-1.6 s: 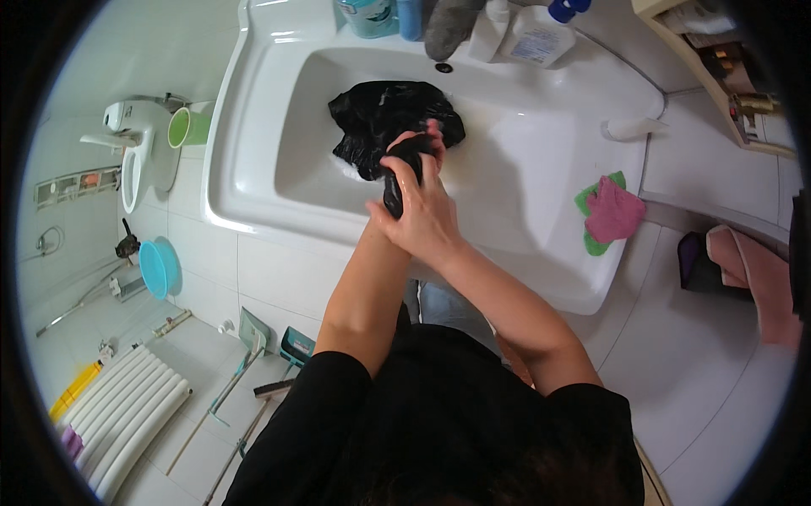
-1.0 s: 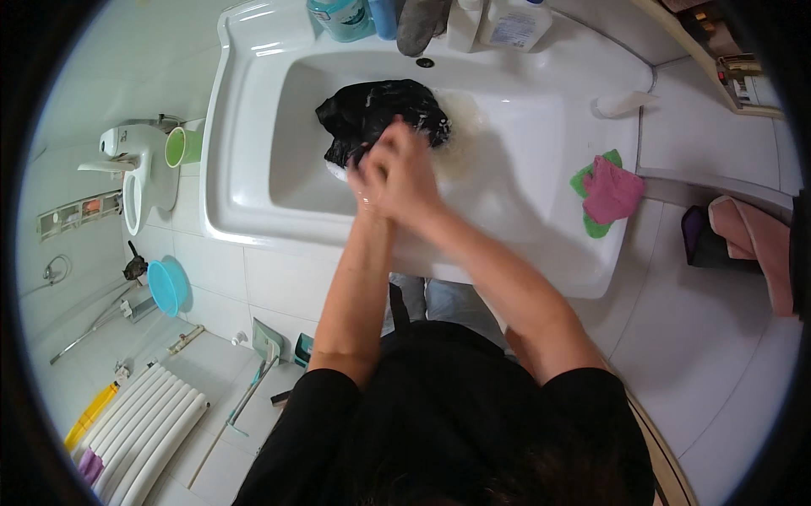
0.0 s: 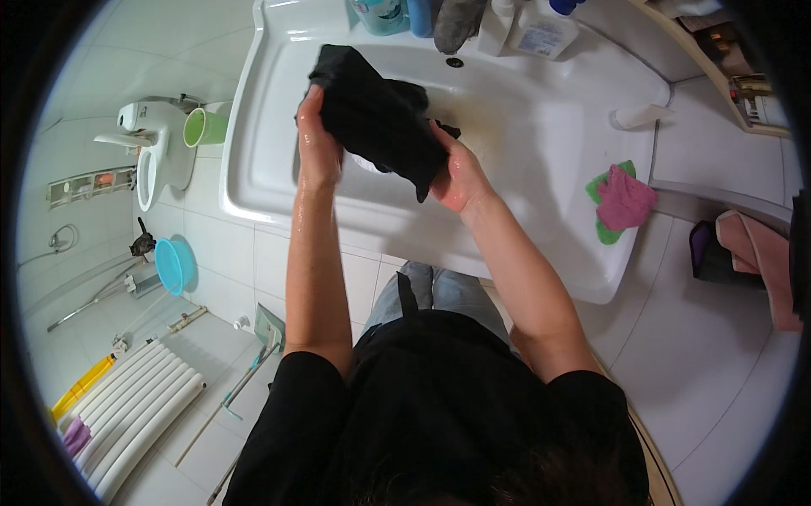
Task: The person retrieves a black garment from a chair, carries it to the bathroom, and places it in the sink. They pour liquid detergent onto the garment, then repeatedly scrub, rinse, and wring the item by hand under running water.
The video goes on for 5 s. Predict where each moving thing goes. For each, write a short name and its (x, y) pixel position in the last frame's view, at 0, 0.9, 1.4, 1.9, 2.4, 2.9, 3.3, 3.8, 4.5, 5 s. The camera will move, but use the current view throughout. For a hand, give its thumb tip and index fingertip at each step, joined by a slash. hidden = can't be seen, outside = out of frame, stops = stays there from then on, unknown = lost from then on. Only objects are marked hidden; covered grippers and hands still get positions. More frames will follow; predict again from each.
black garment: (378, 119) (393, 118) (394, 118) (397, 116) (410, 117) (396, 123) (418, 118) (412, 117) (410, 121) (410, 130)
left hand: (315, 88)/(344, 76) (424, 136)/(421, 137) (433, 111)/(442, 114) (412, 122)/(434, 102) (424, 136)/(429, 134) (413, 119)/(436, 120) (425, 101)/(438, 99) (418, 124)/(440, 110) (405, 137)/(399, 127) (415, 127)/(429, 126)
right hand: (437, 123)/(411, 125) (476, 163)/(464, 138) (442, 122)/(448, 118) (420, 127)/(425, 125) (477, 161)/(478, 126) (434, 157)/(433, 143) (440, 111)/(452, 104) (451, 100)/(457, 107) (475, 146)/(467, 122) (420, 142)/(428, 142)

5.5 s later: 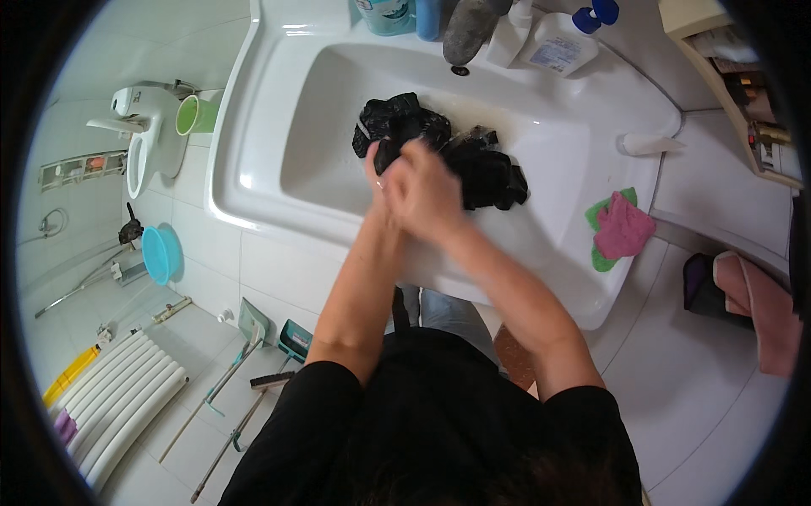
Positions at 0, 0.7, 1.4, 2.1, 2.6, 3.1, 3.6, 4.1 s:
black garment: (424, 145) (429, 139) (438, 150) (443, 144) (448, 153) (446, 145) (470, 163) (472, 154)
left hand: (387, 144)/(410, 134) (419, 129)/(445, 136) (408, 145)/(430, 136) (405, 134)/(432, 143) (393, 149)/(417, 143) (374, 123)/(349, 114) (428, 113)/(421, 102) (422, 131)/(408, 122)
right hand: (413, 145)/(420, 152) (443, 161)/(460, 135) (424, 144)/(433, 144) (456, 160)/(475, 128) (403, 165)/(415, 163) (470, 117)/(478, 101) (444, 122)/(445, 110) (445, 130)/(449, 118)

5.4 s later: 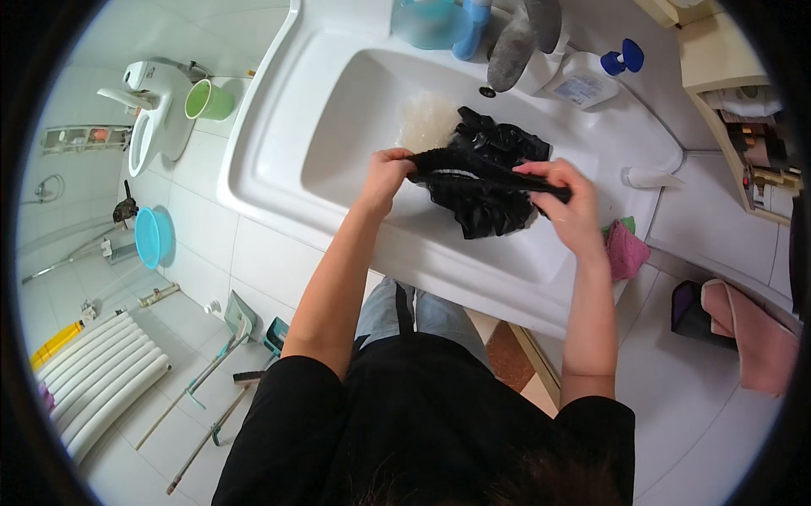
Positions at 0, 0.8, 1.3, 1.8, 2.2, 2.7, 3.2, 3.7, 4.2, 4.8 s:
black garment: (488, 175) (483, 164) (449, 162) (474, 164) (482, 153) (540, 155) (575, 129) (584, 125) (573, 144) (478, 165)
left hand: (411, 168)/(420, 151) (433, 148)/(448, 149) (400, 131)/(386, 132) (418, 133)/(434, 134) (454, 141)/(467, 148) (555, 126)/(552, 95) (610, 103)/(600, 83) (614, 108)/(610, 84) (562, 124)/(572, 97) (441, 134)/(454, 144)
right hand: (535, 195)/(541, 180) (450, 147)/(458, 152) (426, 139)/(440, 120) (421, 170)/(426, 161) (456, 143)/(459, 150) (603, 109)/(579, 113) (635, 42)/(618, 31) (618, 42)/(609, 34) (618, 120)/(617, 114) (451, 125)/(461, 141)

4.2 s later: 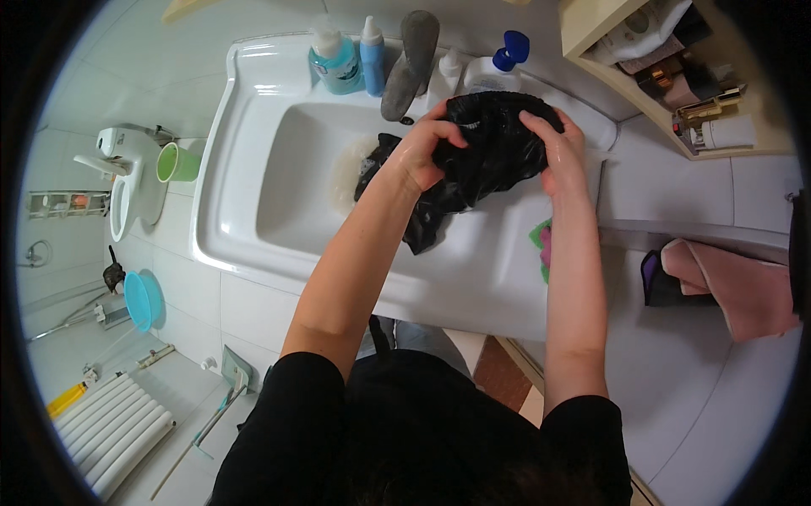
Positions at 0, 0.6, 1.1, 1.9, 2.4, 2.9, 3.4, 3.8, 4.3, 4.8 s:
black garment: (482, 149) (403, 191) (386, 189) (388, 188) (386, 194) (357, 206) (349, 201) (363, 189) (383, 186) (359, 197)
left hand: (463, 134)/(473, 105) (365, 170)/(378, 177) (337, 180)/(346, 164) (327, 180)/(330, 164) (320, 187)/(335, 173) (292, 186)/(311, 183) (298, 192)/(314, 185) (308, 177)/(335, 162) (328, 189)/(352, 177) (307, 187)/(333, 169)
right hand: (521, 113)/(524, 108) (372, 160)/(384, 173) (333, 177)/(347, 176) (338, 166)/(348, 175) (327, 179)/(335, 182) (382, 201)/(376, 178) (373, 189)/(379, 166) (321, 183)/(331, 157) (345, 151)/(351, 138) (364, 202)/(359, 169)

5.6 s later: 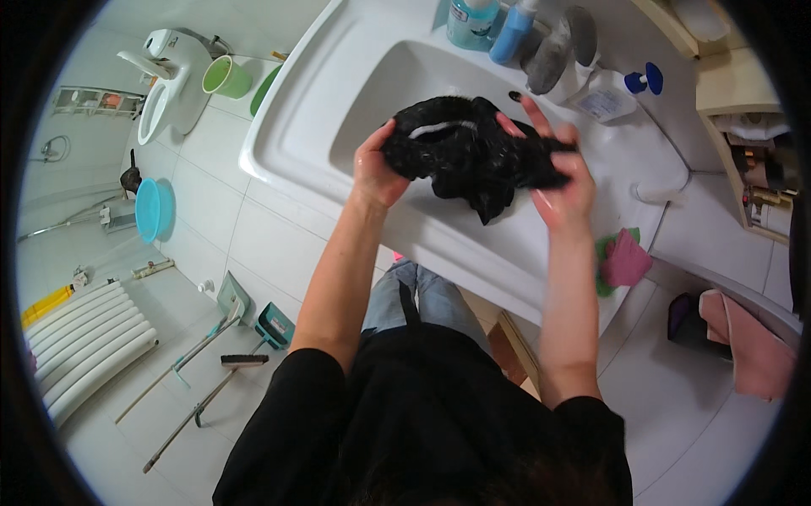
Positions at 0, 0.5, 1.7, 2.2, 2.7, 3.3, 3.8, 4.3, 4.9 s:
black garment: (471, 152) (478, 160) (443, 155) (472, 150) (483, 163) (465, 155) (451, 146) (474, 152) (477, 141)
left hand: (387, 121)/(415, 114) (424, 134)/(443, 141) (362, 101)/(382, 110) (470, 162)/(488, 165) (456, 105)/(476, 100) (442, 158)/(461, 142) (407, 154)/(433, 147) (461, 170)/(468, 133) (452, 129)/(463, 118)
right hand: (543, 159)/(544, 143) (442, 132)/(446, 137) (493, 136)/(497, 136) (492, 137)/(481, 140) (486, 168)/(490, 133) (466, 134)/(471, 147) (442, 121)/(447, 124) (471, 159)/(474, 122) (489, 139)/(495, 125)

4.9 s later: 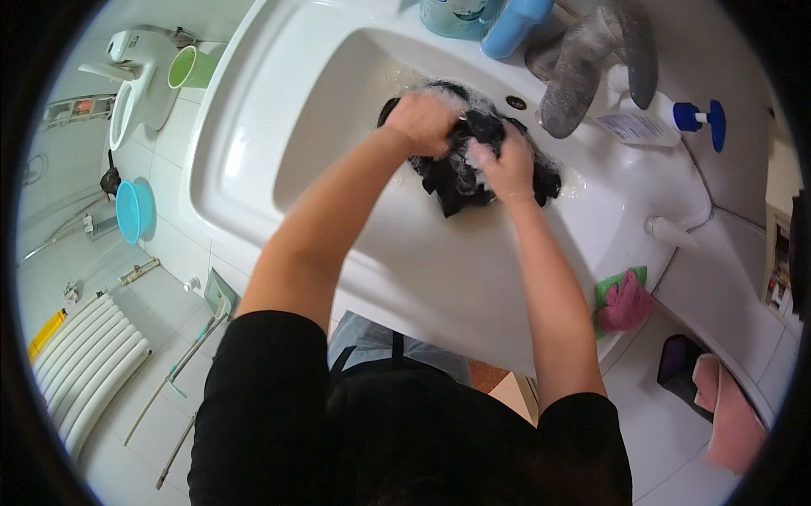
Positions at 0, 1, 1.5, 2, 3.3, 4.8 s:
black garment: (469, 149) (464, 155) (455, 157) (453, 171) (449, 139) (452, 166)
left hand: (438, 134)/(452, 119) (444, 128)/(449, 97) (442, 142)/(447, 127) (430, 193)/(454, 139) (459, 151)/(464, 121) (439, 170)/(450, 125)
right hand: (484, 149)/(493, 130) (506, 171)/(514, 145) (477, 139)/(483, 128) (446, 206)/(452, 162) (474, 152)/(493, 129) (454, 168)/(482, 136)

